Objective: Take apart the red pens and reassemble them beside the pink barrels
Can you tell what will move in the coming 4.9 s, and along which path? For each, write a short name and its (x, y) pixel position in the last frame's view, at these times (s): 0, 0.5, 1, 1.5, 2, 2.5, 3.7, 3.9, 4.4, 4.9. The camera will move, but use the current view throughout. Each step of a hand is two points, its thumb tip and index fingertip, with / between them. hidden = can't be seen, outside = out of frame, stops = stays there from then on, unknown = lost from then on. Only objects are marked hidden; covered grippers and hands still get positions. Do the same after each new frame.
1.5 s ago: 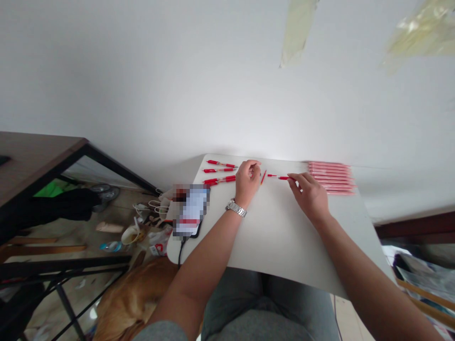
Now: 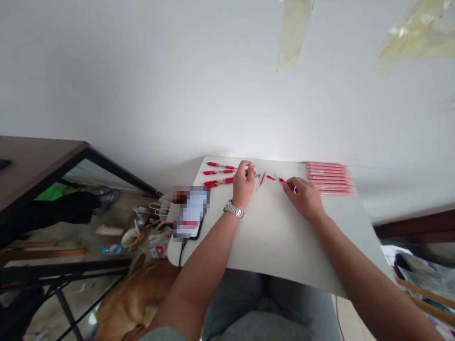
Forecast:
left hand: (253, 164)/(255, 169) (251, 164)/(253, 168) (250, 165)/(252, 168) (262, 169)/(261, 172) (274, 176)/(272, 176) (265, 172)/(266, 170) (263, 178)/(263, 178) (266, 183)/(266, 178) (267, 184)/(265, 179) (269, 178)/(269, 174)

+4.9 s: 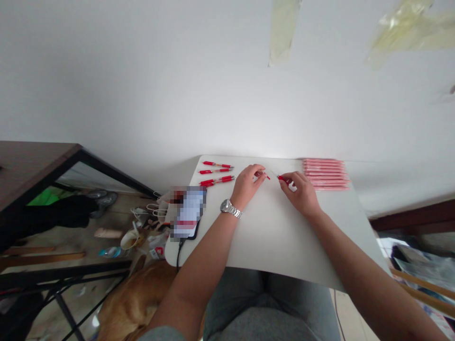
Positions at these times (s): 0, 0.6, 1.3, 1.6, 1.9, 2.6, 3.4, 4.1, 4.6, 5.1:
small red pen plunger: (268, 177) (268, 177) (268, 177) (266, 177) (265, 178) (263, 169) (268, 170) (271, 172) hidden hidden
left hand: (265, 175)/(266, 171) (266, 173)/(270, 172) (264, 176)/(269, 171) (264, 178)/(270, 175) (265, 179)/(266, 179) (263, 169)/(262, 168) (266, 170)/(271, 169) (268, 171)/(270, 168) (258, 168)/(260, 166) (254, 170)/(255, 171)

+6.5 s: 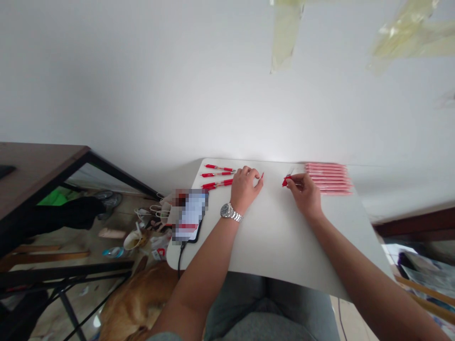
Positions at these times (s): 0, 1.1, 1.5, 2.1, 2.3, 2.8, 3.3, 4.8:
left hand: (261, 179)/(258, 180) (263, 183)/(263, 181) (261, 183)/(262, 184) (250, 175)/(249, 176) (245, 176)/(245, 174) (246, 175)/(245, 175) (261, 168)/(261, 168) (269, 172)/(268, 174)
right hand: (287, 180)/(290, 180) (286, 180)/(290, 179) (286, 181)/(289, 178) (286, 181)/(289, 179) (286, 181)/(289, 179) (286, 181)/(289, 179) (282, 184)/(284, 181) (279, 186)/(284, 180)

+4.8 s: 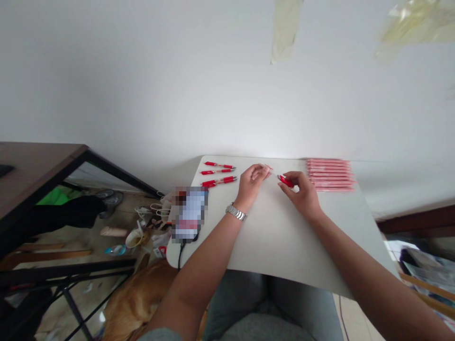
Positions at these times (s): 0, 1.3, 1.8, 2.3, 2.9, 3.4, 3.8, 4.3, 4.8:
red ink refill: hidden hidden hidden hidden hidden (264, 178) (264, 177) (253, 165) (245, 162)
left hand: (270, 169)/(268, 171) (268, 168)/(268, 170) (268, 168)/(268, 170) (268, 169)/(269, 170) (271, 172)/(273, 171) (260, 181)/(258, 181) (258, 180)/(258, 180) (256, 168)/(254, 170) (248, 161)/(243, 163)
right hand: (280, 183)/(284, 177) (283, 182)/(286, 175) (284, 181)/(283, 181) (284, 182)/(283, 179) (282, 182)/(281, 180) (287, 178)/(287, 177) (287, 177)/(287, 176) (285, 179)/(284, 178) (283, 182)/(282, 181)

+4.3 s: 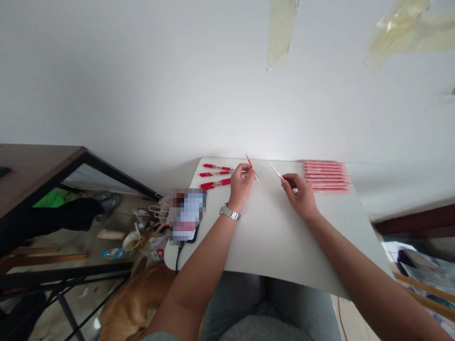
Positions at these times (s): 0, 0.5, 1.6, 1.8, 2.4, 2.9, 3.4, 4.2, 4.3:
red ink refill: (252, 167) (243, 164) (244, 164) (245, 164) (259, 168) (271, 173) (273, 171) (271, 174) (270, 174)
red pen grip section: hidden (252, 177) (252, 177) (252, 177) hidden hidden (252, 176) (251, 165) (249, 165)
left hand: (255, 170)/(252, 172) (246, 163)/(242, 165) (248, 163)/(244, 166) (249, 163)/(245, 167) (263, 170)/(263, 168) (253, 165)/(254, 165) (250, 176)/(252, 174) (252, 166)/(253, 165) (249, 163)/(248, 164)

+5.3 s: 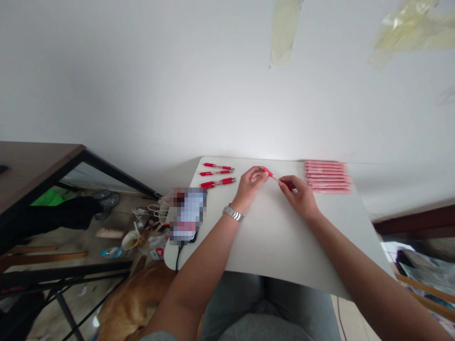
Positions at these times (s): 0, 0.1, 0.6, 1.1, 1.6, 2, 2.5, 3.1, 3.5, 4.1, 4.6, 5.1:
silver pen tip cone: (260, 178) (260, 178) (260, 178) (260, 178) (260, 178) (260, 178) (260, 178) (260, 178) (260, 178) (260, 178) (261, 172) (261, 167)
left hand: (270, 173)/(268, 173) (270, 174)/(268, 173) (254, 174)/(256, 170) (254, 177)/(254, 178) (255, 171)/(255, 172) (255, 165)/(256, 164) (253, 163)/(251, 162) (259, 166)/(259, 164) (262, 168)/(262, 165) (259, 174)/(261, 170) (263, 174)/(264, 172) (255, 164)/(255, 163)

